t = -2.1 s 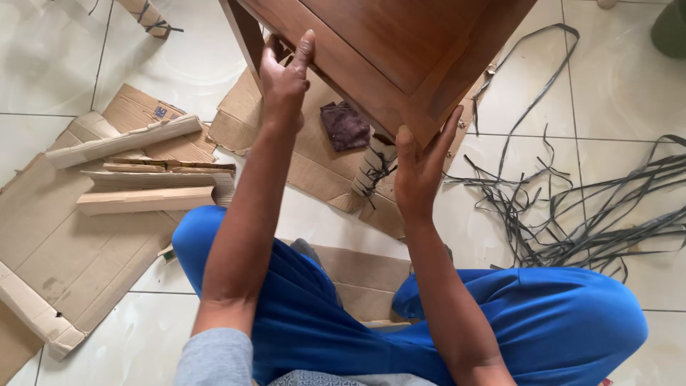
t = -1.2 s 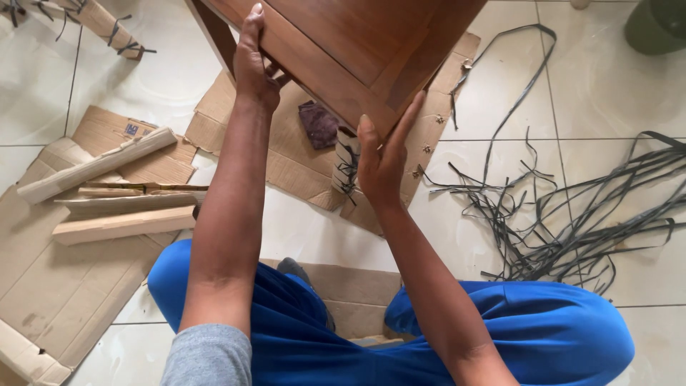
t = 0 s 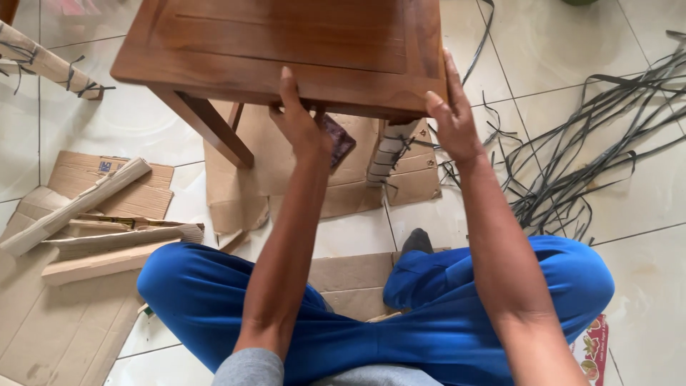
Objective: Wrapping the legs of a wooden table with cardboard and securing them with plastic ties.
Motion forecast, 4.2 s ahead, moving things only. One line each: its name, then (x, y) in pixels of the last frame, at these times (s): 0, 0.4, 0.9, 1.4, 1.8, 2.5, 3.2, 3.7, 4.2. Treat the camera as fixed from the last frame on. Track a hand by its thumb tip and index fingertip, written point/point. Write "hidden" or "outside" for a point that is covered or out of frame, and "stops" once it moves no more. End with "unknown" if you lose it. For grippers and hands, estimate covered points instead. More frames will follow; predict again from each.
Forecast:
wooden table: (289, 56) (320, 63) (331, 68) (337, 71) (315, 57) (342, 50) (403, 55) (396, 65) (385, 46)
left hand: (284, 77)/(287, 84) (332, 104)/(322, 106) (191, 113)/(178, 116) (166, 86)/(172, 85) (142, 64)/(157, 58) (189, 73)/(199, 67) (307, 119)/(287, 113) (296, 118)/(265, 112) (290, 80)/(264, 68)
right hand: (432, 100)/(444, 49) (481, 96)/(473, 59) (431, 123)/(467, 110) (430, 131)/(465, 119) (425, 119)/(440, 102) (457, 97)/(459, 91) (508, 79)/(525, 68) (461, 111)/(498, 92) (449, 94)/(486, 63)

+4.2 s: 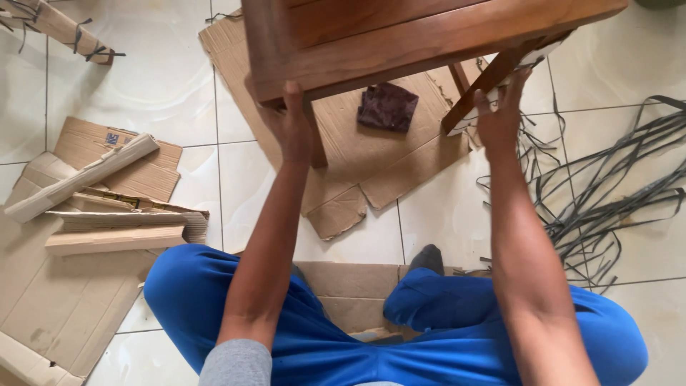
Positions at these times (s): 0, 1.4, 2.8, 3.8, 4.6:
wooden table: (413, 38) (397, 119) stops
curved gray-brown cardboard sleeve: (129, 221) (129, 221) (129, 221) (210, 224) (333, 220)
left hand: (296, 83)/(267, 64) (336, 196)/(335, 186) (233, 257)/(211, 250) (161, 229)/(149, 227) (308, 181)/(304, 164)
right hand: (478, 99)/(528, 68) (394, 218)/(394, 215) (337, 252)/(338, 251) (289, 207)/(282, 178) (356, 226)/(348, 213)

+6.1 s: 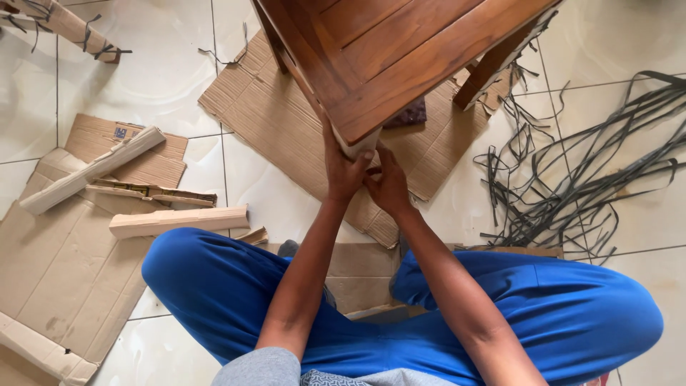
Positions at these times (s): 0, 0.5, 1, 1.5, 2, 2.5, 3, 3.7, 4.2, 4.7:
curved gray-brown cardboard sleeve: (361, 148) (358, 164) (358, 164) (358, 164) (358, 164) (358, 164) (358, 164) (353, 152) (345, 156) (337, 172)
short black plastic tie: hidden hidden (493, 227) (495, 227) (394, 199) (392, 197) (389, 135) (374, 143) (348, 136) (320, 129)
left hand: (380, 154)/(323, 111) (343, 184)/(342, 187) (396, 224)/(396, 222) (392, 224)/(392, 223) (391, 195)/(391, 194) (395, 198)/(392, 198) (358, 175)/(331, 159) (369, 154)/(333, 121) (360, 164)/(337, 124) (323, 126)/(329, 117)
right hand: (362, 172)/(373, 142) (380, 182)/(394, 158) (471, 215)/(483, 216) (484, 223)/(489, 219) (404, 208)/(402, 210) (391, 189)/(391, 187) (397, 130)/(394, 131) (382, 139)/(377, 144) (347, 165)/(360, 142) (347, 168)/(358, 145)

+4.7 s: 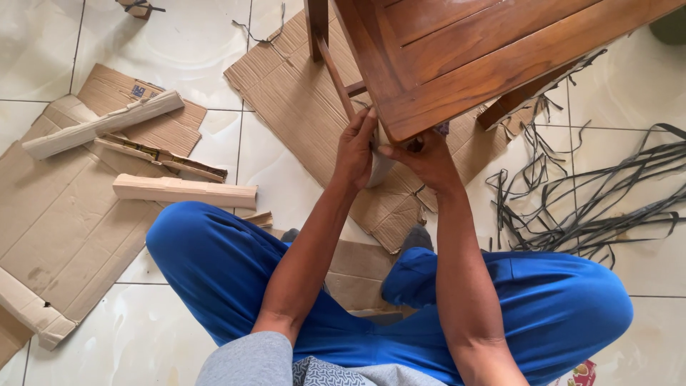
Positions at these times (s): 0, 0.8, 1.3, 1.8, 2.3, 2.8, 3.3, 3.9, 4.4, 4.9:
curved gray-brown cardboard sleeve: (379, 155) (385, 151) (380, 137) stops
short black plastic tie: (370, 112) (358, 119) (364, 128) (378, 154) (381, 154) (388, 159) (384, 156) (380, 152) stops
left hand: (373, 110)/(378, 103) (364, 121)/(368, 125) (371, 130)/(373, 142) (380, 155)/(376, 156) (374, 166)/(365, 157) (381, 159)/(381, 158) (380, 164)/(380, 163) (361, 138)/(371, 148) (378, 146)/(380, 151) (381, 157)/(379, 147)
right hand: (385, 155)/(396, 136) (378, 136)/(425, 118) (418, 140)/(410, 142) (390, 150)/(394, 154) (388, 151)/(394, 154) (387, 152)/(392, 156) (390, 163)/(388, 154) (385, 158)/(383, 156) (389, 157)/(390, 154) (386, 160)/(382, 154)

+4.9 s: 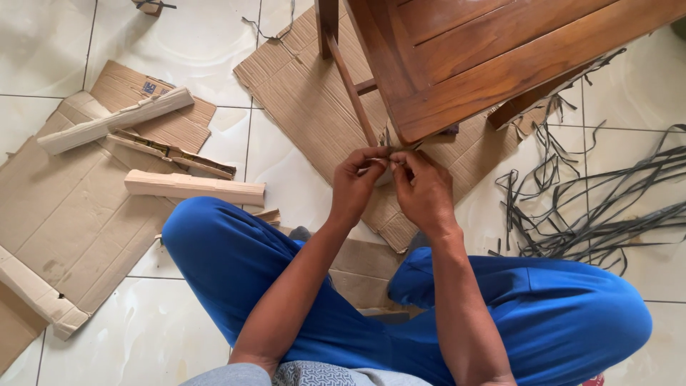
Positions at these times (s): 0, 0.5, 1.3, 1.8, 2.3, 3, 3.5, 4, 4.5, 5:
left hand: (390, 163)/(387, 152) (379, 158)/(383, 154) (374, 142)/(379, 140) (369, 148)/(386, 149) (371, 148)/(383, 148) (396, 176)/(397, 167) (390, 179)/(400, 170) (387, 177)/(393, 168) (369, 138)/(394, 151) (398, 155)/(397, 156)
right hand: (394, 167)/(391, 162) (400, 171)/(399, 156) (412, 173)/(414, 168) (416, 174)/(417, 170) (420, 164)/(421, 163) (403, 179)/(402, 172) (399, 163)/(401, 164) (403, 168)/(394, 160) (404, 161)/(397, 158) (404, 161)/(400, 157)

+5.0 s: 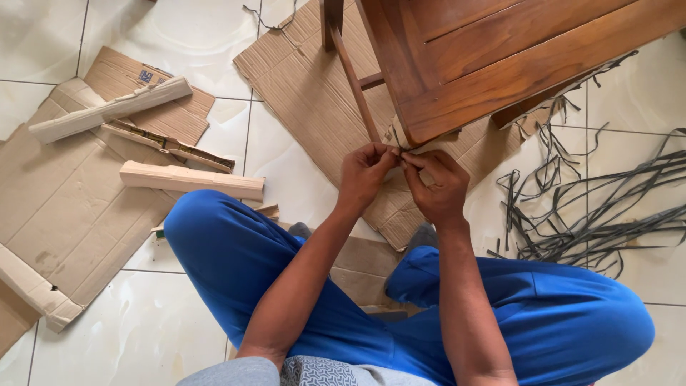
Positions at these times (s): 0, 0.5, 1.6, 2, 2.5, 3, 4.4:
short black plastic tie: (400, 150) (401, 149) (395, 146) (396, 147) (400, 149) (400, 151) (373, 171)
left hand: (401, 152)/(400, 153) (396, 153)/(397, 156) (387, 162)/(391, 152) (391, 156)/(394, 150) (393, 152)/(393, 148) (394, 155)/(394, 152) (396, 236)/(396, 233)
right hand: (407, 159)/(404, 155) (409, 155)/(407, 155) (400, 158)/(396, 153) (402, 158)/(399, 155) (409, 156)/(407, 159) (412, 152)/(412, 153) (488, 222)/(498, 220)

